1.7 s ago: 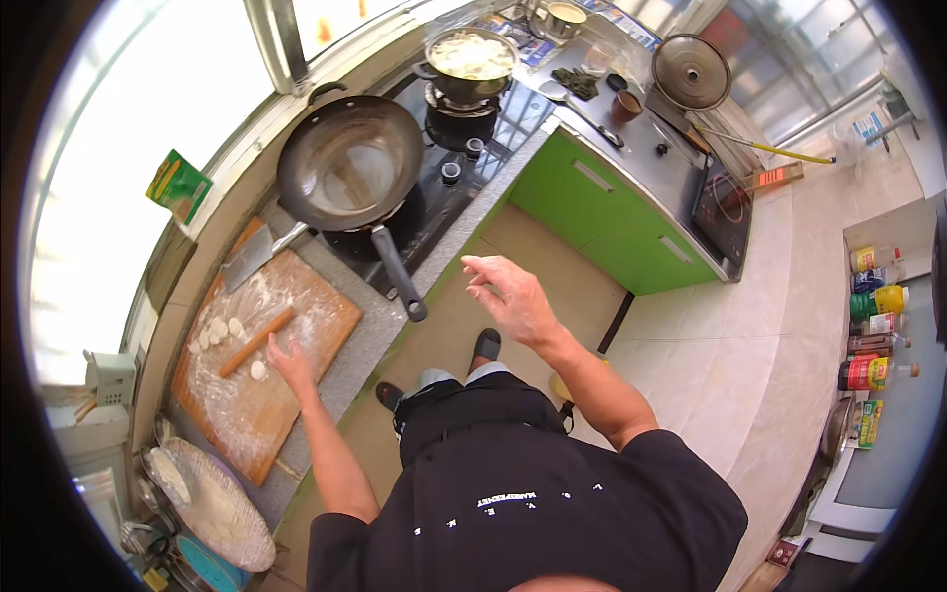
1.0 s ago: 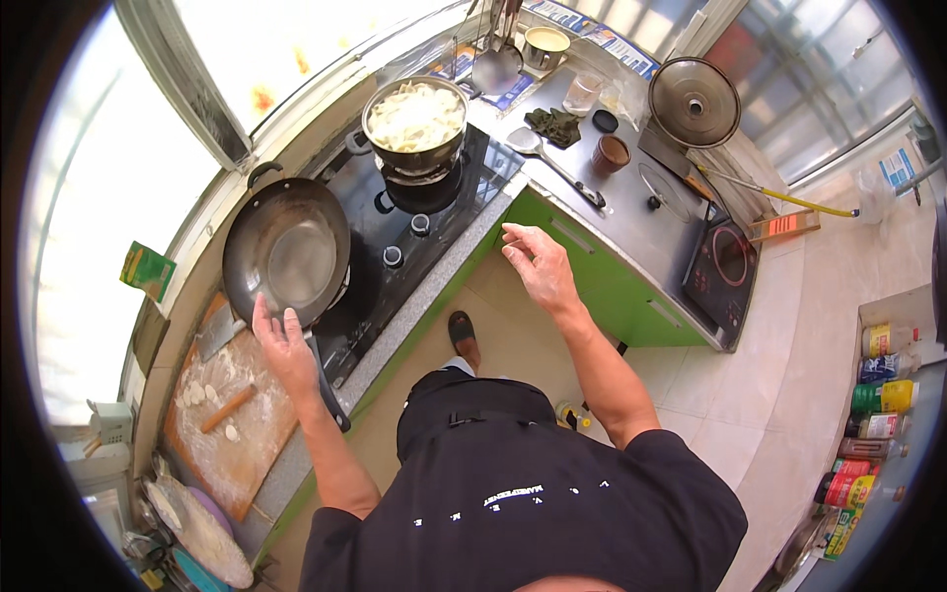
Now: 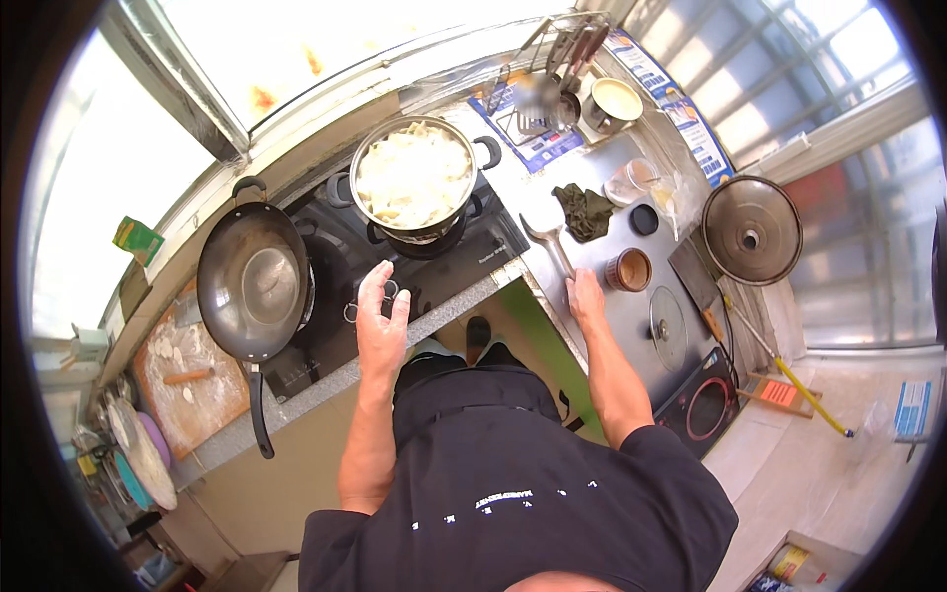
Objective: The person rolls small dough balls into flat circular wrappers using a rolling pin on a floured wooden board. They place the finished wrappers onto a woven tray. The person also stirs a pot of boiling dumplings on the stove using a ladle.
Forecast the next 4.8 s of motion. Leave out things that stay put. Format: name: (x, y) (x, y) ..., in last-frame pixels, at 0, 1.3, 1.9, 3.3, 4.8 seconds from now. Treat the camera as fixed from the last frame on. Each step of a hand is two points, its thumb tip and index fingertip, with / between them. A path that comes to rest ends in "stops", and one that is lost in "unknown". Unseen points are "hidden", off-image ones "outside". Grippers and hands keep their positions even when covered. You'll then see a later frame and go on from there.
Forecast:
metal ladle with black handle: (562, 259) (497, 166) (490, 166) (492, 154) (451, 138)
left hand: (404, 294)/(390, 268) (377, 296)/(366, 272) (380, 299)/(371, 277) (393, 303)/(383, 283) (385, 324)/(371, 302)
right hand: (567, 281)/(574, 276) (513, 181)/(518, 183) (520, 163)/(518, 165) (511, 154)/(512, 150) (466, 133)/(454, 130)

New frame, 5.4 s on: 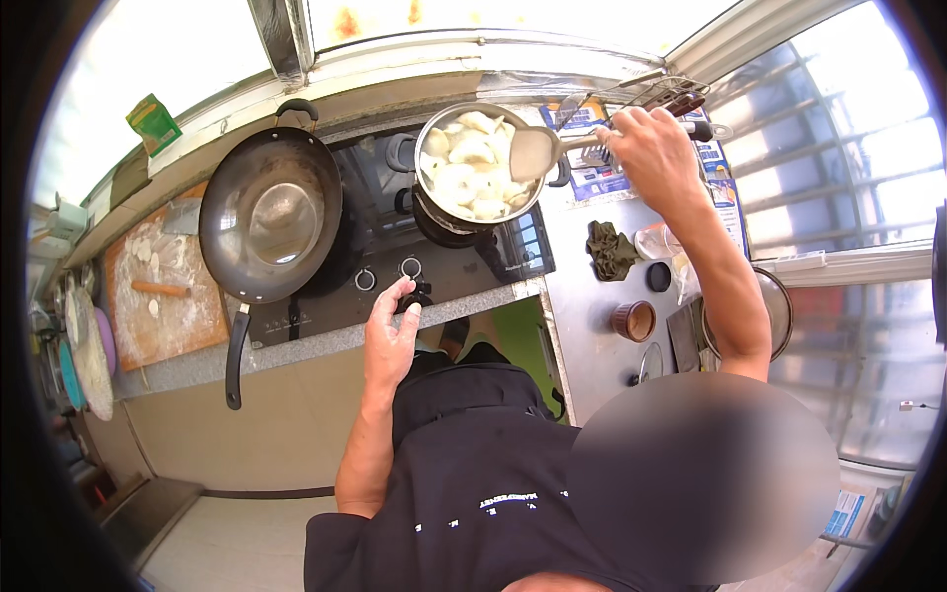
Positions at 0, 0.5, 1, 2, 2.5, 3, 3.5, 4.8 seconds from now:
metal ladle with black handle: (595, 139) (535, 166) (556, 174) (574, 150) (586, 186) (570, 206) (587, 300) (244, 487)
left hand: (415, 307)/(407, 280) (409, 314)/(400, 287) (412, 313)/(404, 286) (419, 305)/(413, 276) (423, 302)/(416, 272) (446, 301)/(442, 272) (434, 330)/(426, 301) (202, 433)/(193, 413)
right hand: (624, 145)/(604, 131) (551, 165)/(555, 162) (573, 172)/(570, 166) (583, 163)/(580, 151) (594, 199)/(595, 189) (566, 220)/(557, 218) (582, 315)/(576, 311) (195, 437)/(188, 431)

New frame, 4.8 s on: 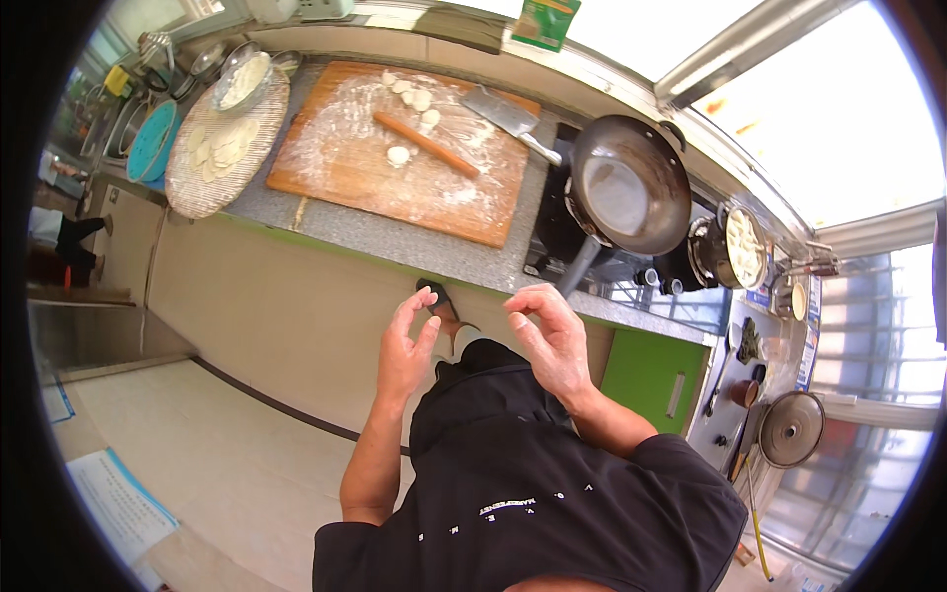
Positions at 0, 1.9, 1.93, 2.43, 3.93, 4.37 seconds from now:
wooden rolling pin: (426, 144) (394, 164) (395, 165) (387, 173) (382, 168) (375, 175)
small white dough piece: (398, 155) (399, 152) (401, 155) (373, 143) (370, 150) (369, 161)
left hand: (435, 319)/(427, 291) (400, 166)/(412, 149) (402, 168)/(414, 153) (369, 143)/(366, 140) (366, 157)/(374, 150) (371, 159)/(374, 150)
right hand: (512, 321)/(508, 309) (412, 186)/(429, 165) (413, 187)/(427, 168) (418, 192)/(419, 178) (397, 175)/(396, 164) (389, 184)/(385, 175)

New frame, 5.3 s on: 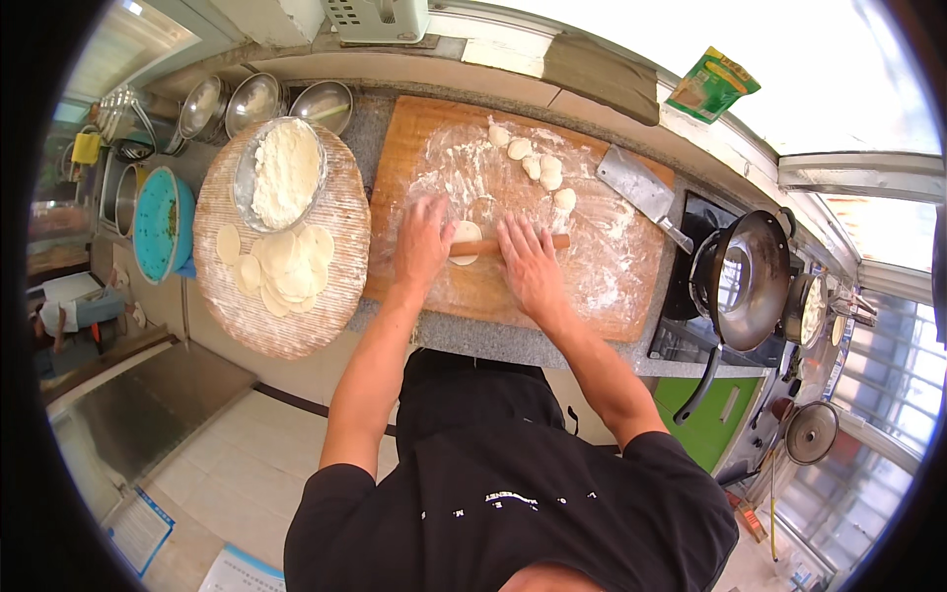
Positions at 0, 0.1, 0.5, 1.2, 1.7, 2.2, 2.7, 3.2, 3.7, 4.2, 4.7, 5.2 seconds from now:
wooden rolling pin: (488, 246) (489, 255) (492, 274) (552, 254) (571, 273) (573, 273) (563, 260) (497, 277) (495, 287) (506, 280) (488, 222) (497, 247)
small white dough piece: (465, 243) (467, 235) (451, 236) (303, 243) stops
small white dough piece: (519, 148) (519, 148) (519, 148) (519, 148) (500, 220) (496, 240) (492, 261) (489, 261) (484, 272) (481, 244) (480, 237) (486, 245)
left hand: (454, 221)/(440, 193) (462, 236)/(454, 211) (454, 232)/(449, 222) (464, 193)/(469, 176) (498, 225)/(494, 207) (541, 199)/(516, 159) (487, 252)/(488, 226) (479, 247)/(470, 208) (480, 286)/(481, 248) (461, 238)/(457, 232) (461, 182)/(438, 148) (478, 261)/(482, 236)
right hand: (504, 257)/(504, 223) (511, 272)/(507, 242) (524, 279)/(516, 263) (561, 285)/(568, 266) (578, 308)/(586, 292) (578, 311)/(586, 294) (574, 296)/(581, 278) (512, 278)/(521, 246) (490, 292)/(514, 247) (528, 291)/(519, 269) (486, 210)/(512, 165) (478, 266)/(508, 209)

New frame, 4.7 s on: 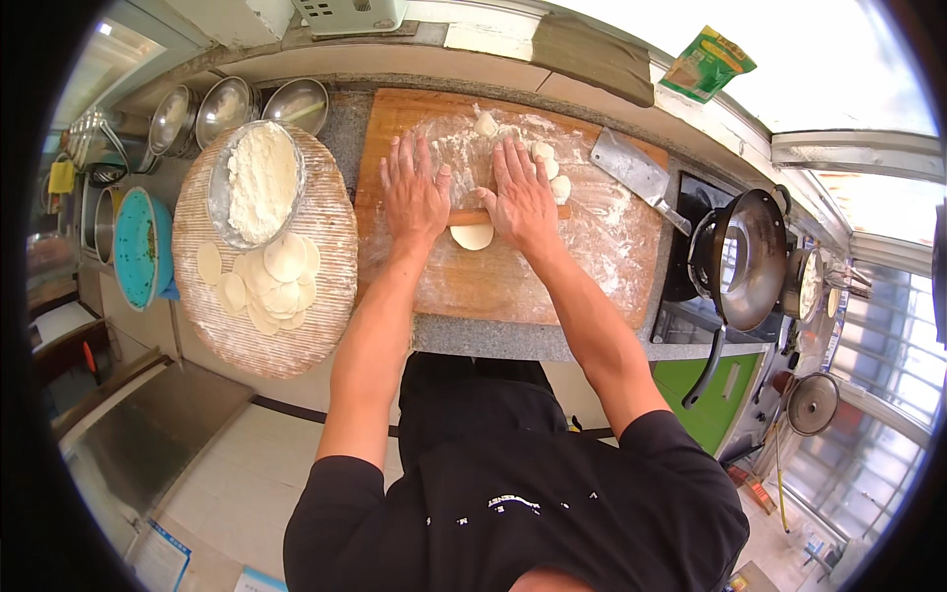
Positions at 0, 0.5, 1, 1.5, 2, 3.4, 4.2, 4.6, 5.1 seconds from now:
wooden rolling pin: (479, 216) (491, 242) (491, 276) (486, 275) (490, 278) (495, 220) (503, 255) (482, 253) (462, 236)
small white dough piece: (472, 232) (479, 240) (467, 228) (292, 261) stops
small white dough piece: (485, 124) (485, 124) (485, 124) (485, 124) (476, 147) (484, 220) (463, 238) (456, 247) (456, 247)
left hand: (449, 176)/(422, 142) (472, 257)/(474, 231) (462, 213)/(458, 209) (308, 252)/(288, 234) (485, 165)/(486, 145) (479, 163)/(458, 125) (453, 225)/(453, 227) (421, 241)/(407, 219) (424, 208)/(392, 177)
right hand: (477, 203)/(501, 154) (472, 262)/(500, 201) (503, 286)/(502, 261) (502, 284)/(500, 264) (504, 287)/(499, 266) (499, 197)/(530, 158) (522, 258)/(511, 243) (503, 259)/(492, 238) (458, 219)/(475, 169)

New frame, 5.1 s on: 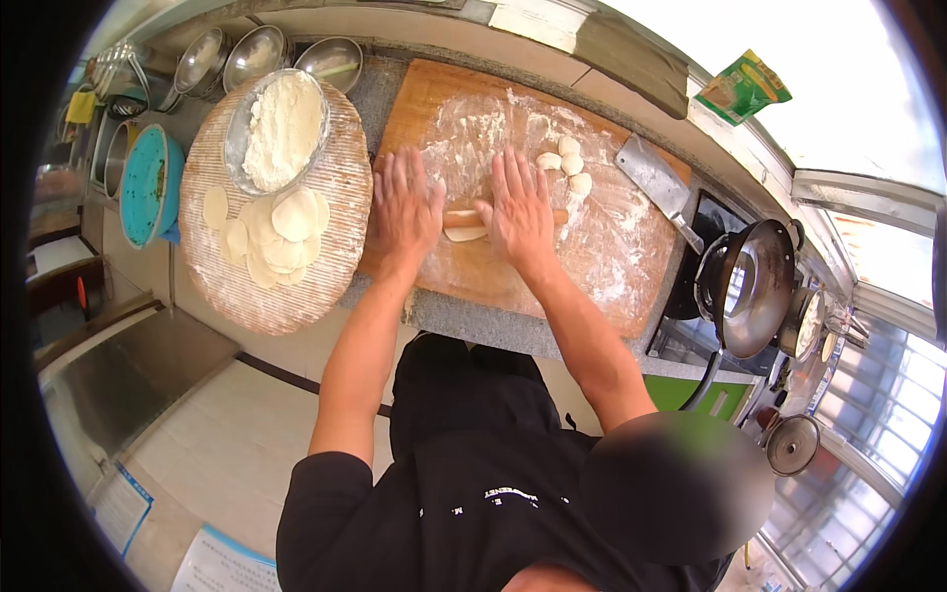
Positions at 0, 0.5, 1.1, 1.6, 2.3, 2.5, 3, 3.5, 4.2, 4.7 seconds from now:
wooden rolling pin: (476, 218) (482, 225) (485, 233) (485, 273) (475, 244) (482, 248) (484, 275) (486, 276) (512, 292) (527, 307)
small white dough piece: (465, 231) (463, 229) (468, 220) (474, 236) (469, 238) (475, 235) (473, 232) (302, 216) stops
left hand: (442, 184)/(414, 148) (466, 223)/(466, 208) (464, 212)/(461, 205) (471, 222)/(469, 214) (453, 224)/(432, 185) (476, 247)/(468, 206) (471, 231)/(475, 216) (391, 207)/(385, 183) (536, 207)/(527, 191) (563, 262)/(572, 212)
right hand: (475, 199)/(500, 152) (474, 218)/(501, 170) (468, 236)/(502, 183) (499, 280)/(496, 255) (469, 257)/(494, 204) (478, 282)/(499, 231) (505, 285)/(504, 265) (510, 287)/(512, 267) (529, 300)/(528, 283) (542, 317)/(544, 301)

